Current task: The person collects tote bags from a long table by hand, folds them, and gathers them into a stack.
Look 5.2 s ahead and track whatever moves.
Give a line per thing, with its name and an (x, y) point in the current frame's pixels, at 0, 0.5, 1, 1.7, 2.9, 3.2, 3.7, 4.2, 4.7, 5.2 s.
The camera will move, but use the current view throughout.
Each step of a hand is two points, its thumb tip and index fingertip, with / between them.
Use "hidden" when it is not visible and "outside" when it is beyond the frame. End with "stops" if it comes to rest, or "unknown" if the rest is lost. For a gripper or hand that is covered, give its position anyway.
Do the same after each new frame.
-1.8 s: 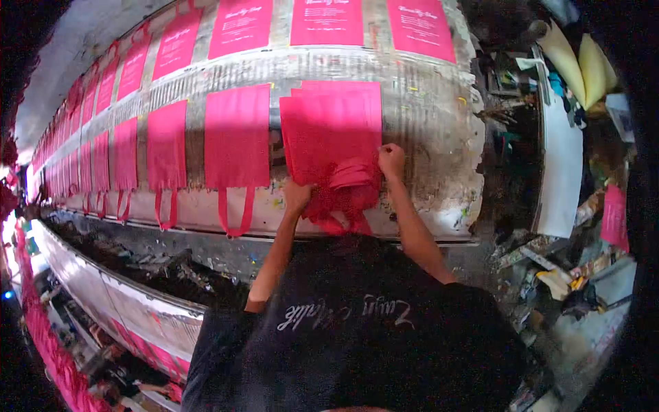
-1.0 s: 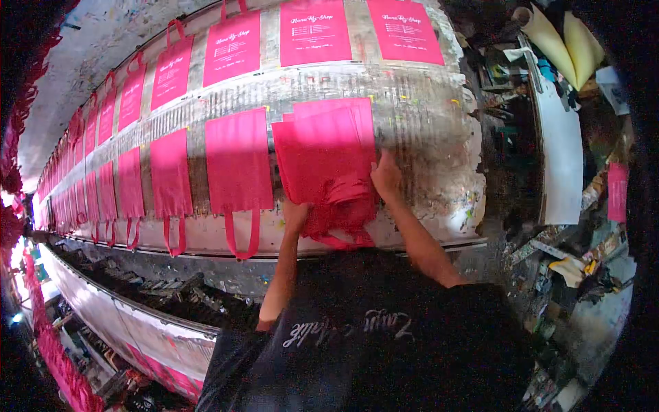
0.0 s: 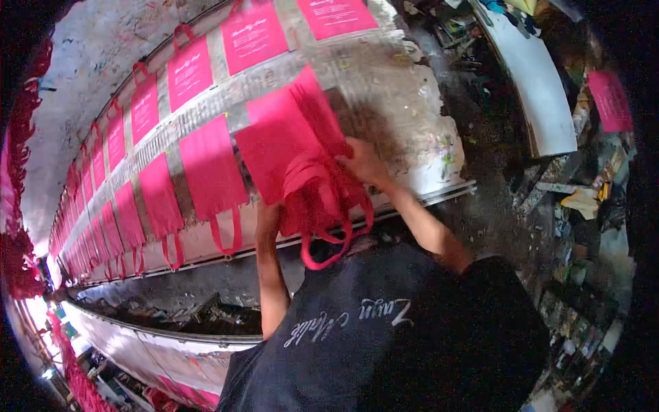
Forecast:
stack of pink tote bags: (291, 154) (386, 112) (386, 113) (380, 121) (365, 261) (360, 364) (425, 382) (437, 343) (443, 345) (446, 346)
pink tote bag: hidden hidden (399, 97) (381, 93) (372, 92) (372, 92) hidden hidden hidden hidden
left hand: (285, 200)/(283, 186) (389, 141)/(385, 131) (368, 140)/(359, 135) (374, 154)/(363, 148) (393, 281)/(375, 269) (381, 366)/(367, 364) (446, 365)/(445, 366) (445, 324)/(450, 320) (458, 329)/(458, 332) (459, 334)/(463, 336)
right hand: (337, 152)/(333, 143) (422, 113)/(425, 118) (425, 120)/(426, 121) (428, 109)/(431, 113) (350, 178)/(339, 172) (349, 282)/(343, 285) (402, 381)/(404, 382) (415, 342)/(413, 344) (414, 352)/(410, 349) (412, 354)/(408, 352)

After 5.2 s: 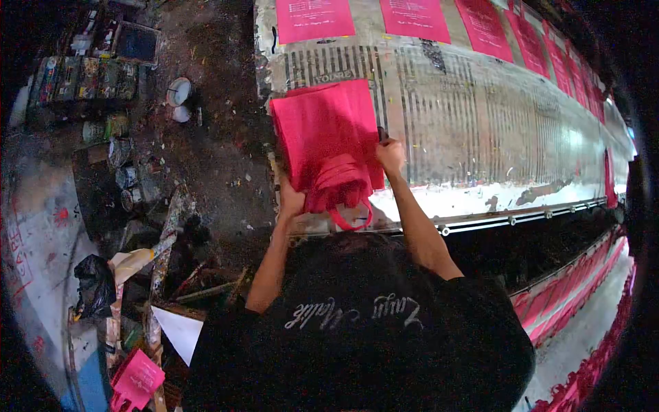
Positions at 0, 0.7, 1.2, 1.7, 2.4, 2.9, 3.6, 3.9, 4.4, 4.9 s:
stack of pink tote bags: (321, 147) (320, 140) (319, 144) (326, 180) (418, 131) (414, 128) (416, 153) (417, 181) (489, 183) (514, 129)
pink tote bag: (348, 115) (348, 111) (346, 106) (340, 130) stops
left hand: (307, 187)/(295, 171) (302, 182)/(291, 165) (301, 180)/(293, 169) (317, 216)/(309, 205) (412, 168)/(399, 156) (405, 171)/(393, 157) (403, 193)/(391, 177) (404, 221)/(392, 203) (493, 208)/(491, 184) (507, 161)/(503, 151)
right hand: (379, 145)/(382, 145) (378, 140)/(385, 142) (379, 145)/(374, 126) (361, 198)/(358, 193) (471, 147)/(471, 148) (477, 144)/(477, 147) (464, 145)/(469, 124) (466, 146)/(470, 126) (497, 182)/(491, 176) (527, 144)/(523, 142)

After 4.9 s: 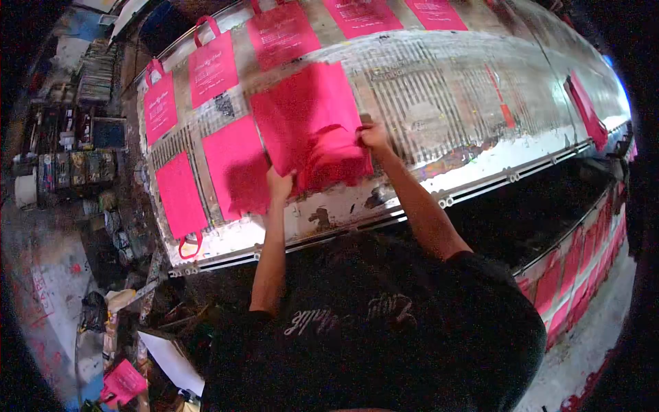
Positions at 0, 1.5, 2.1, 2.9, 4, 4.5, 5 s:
stack of pink tote bags: (309, 126) (315, 189) (360, 169) (404, 114) (398, 117) (431, 155) (480, 105)
left hand: (295, 169)/(286, 161) (299, 224)/(294, 211) (384, 178)/(369, 158) (407, 150)/(393, 142) (398, 153)/(383, 150) (417, 196)/(405, 184) (477, 130)/(469, 120)
right hand: (360, 129)/(356, 128) (353, 139)/(354, 123) (380, 177)/(365, 180) (451, 115)/(453, 118) (447, 116)/(444, 102) (462, 154)/(454, 151) (503, 105)/(502, 105)

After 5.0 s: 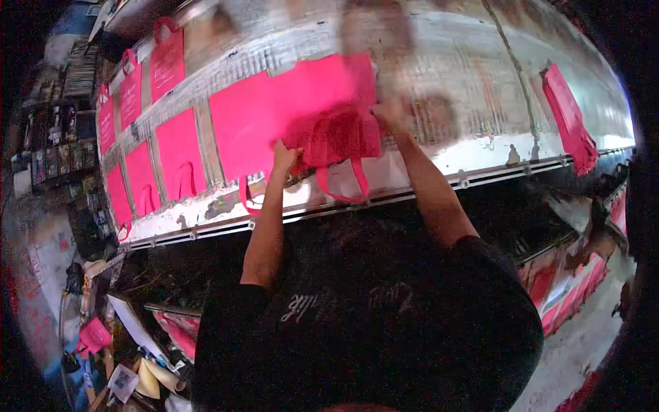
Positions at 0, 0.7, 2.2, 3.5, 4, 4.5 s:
stack of pink tote bags: (319, 113) (321, 103) (427, 86) (421, 108) (446, 122) hidden
pink tote bag: hidden (359, 95) (341, 97) stops
pink tote bag: hidden hidden (454, 83) (447, 83) (439, 84) (439, 84)
left hand: (302, 148)/(294, 136) (320, 147)/(306, 132) (423, 123)/(416, 115) (410, 132)/(397, 121) (461, 151)/(444, 125) (507, 107)/(496, 97)
right hand: (368, 107)/(373, 107) (382, 89)/(388, 89) (478, 100)/(477, 103) (475, 121)/(475, 99) (463, 136)/(463, 143) (526, 100)/(526, 102)

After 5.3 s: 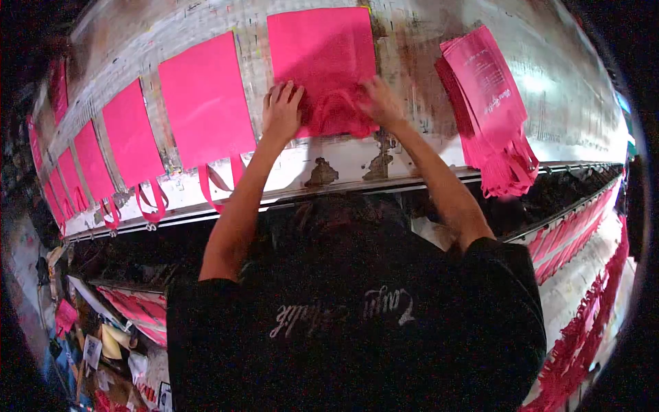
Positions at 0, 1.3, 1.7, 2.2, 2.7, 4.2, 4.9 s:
pink tote bag: (73, 180) (73, 180) (73, 180) (68, 194) (74, 183) stops
left hand: (298, 111)/(298, 85) (118, 261)/(113, 262) (83, 248)/(82, 249) (69, 223)/(68, 221) (79, 219)/(74, 210) (62, 215)/(67, 216) (65, 224)/(65, 222)
right hand: (360, 103)/(362, 81) (122, 196)/(118, 190) (84, 210)/(86, 211) (80, 225)/(78, 225) (81, 205)/(73, 199) (68, 216)/(64, 210) (69, 219)/(69, 217)

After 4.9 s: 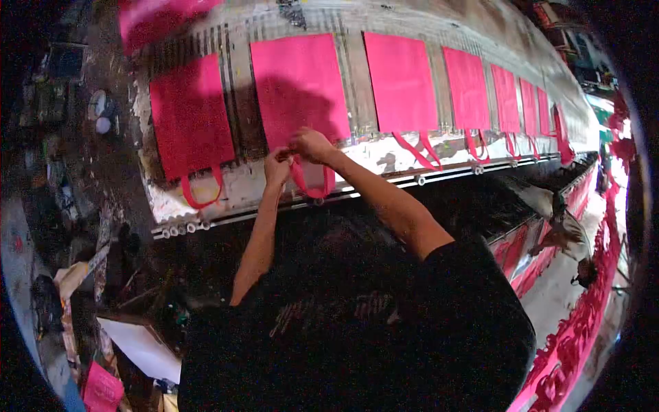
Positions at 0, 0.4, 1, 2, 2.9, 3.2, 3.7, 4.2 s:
left hand: (293, 155)/(290, 151) (276, 154)/(269, 149) (383, 106)/(371, 108) (415, 104)/(406, 93) (510, 139)/(507, 136) (537, 118)/(534, 114) (551, 132)/(549, 130) (550, 134)/(549, 134)
right hand: (296, 150)/(293, 145) (301, 150)/(298, 135) (439, 123)/(440, 127) (456, 146)/(456, 138) (546, 143)/(546, 140) (547, 136)/(548, 135) (556, 135)/(556, 138) (546, 140)/(546, 141)

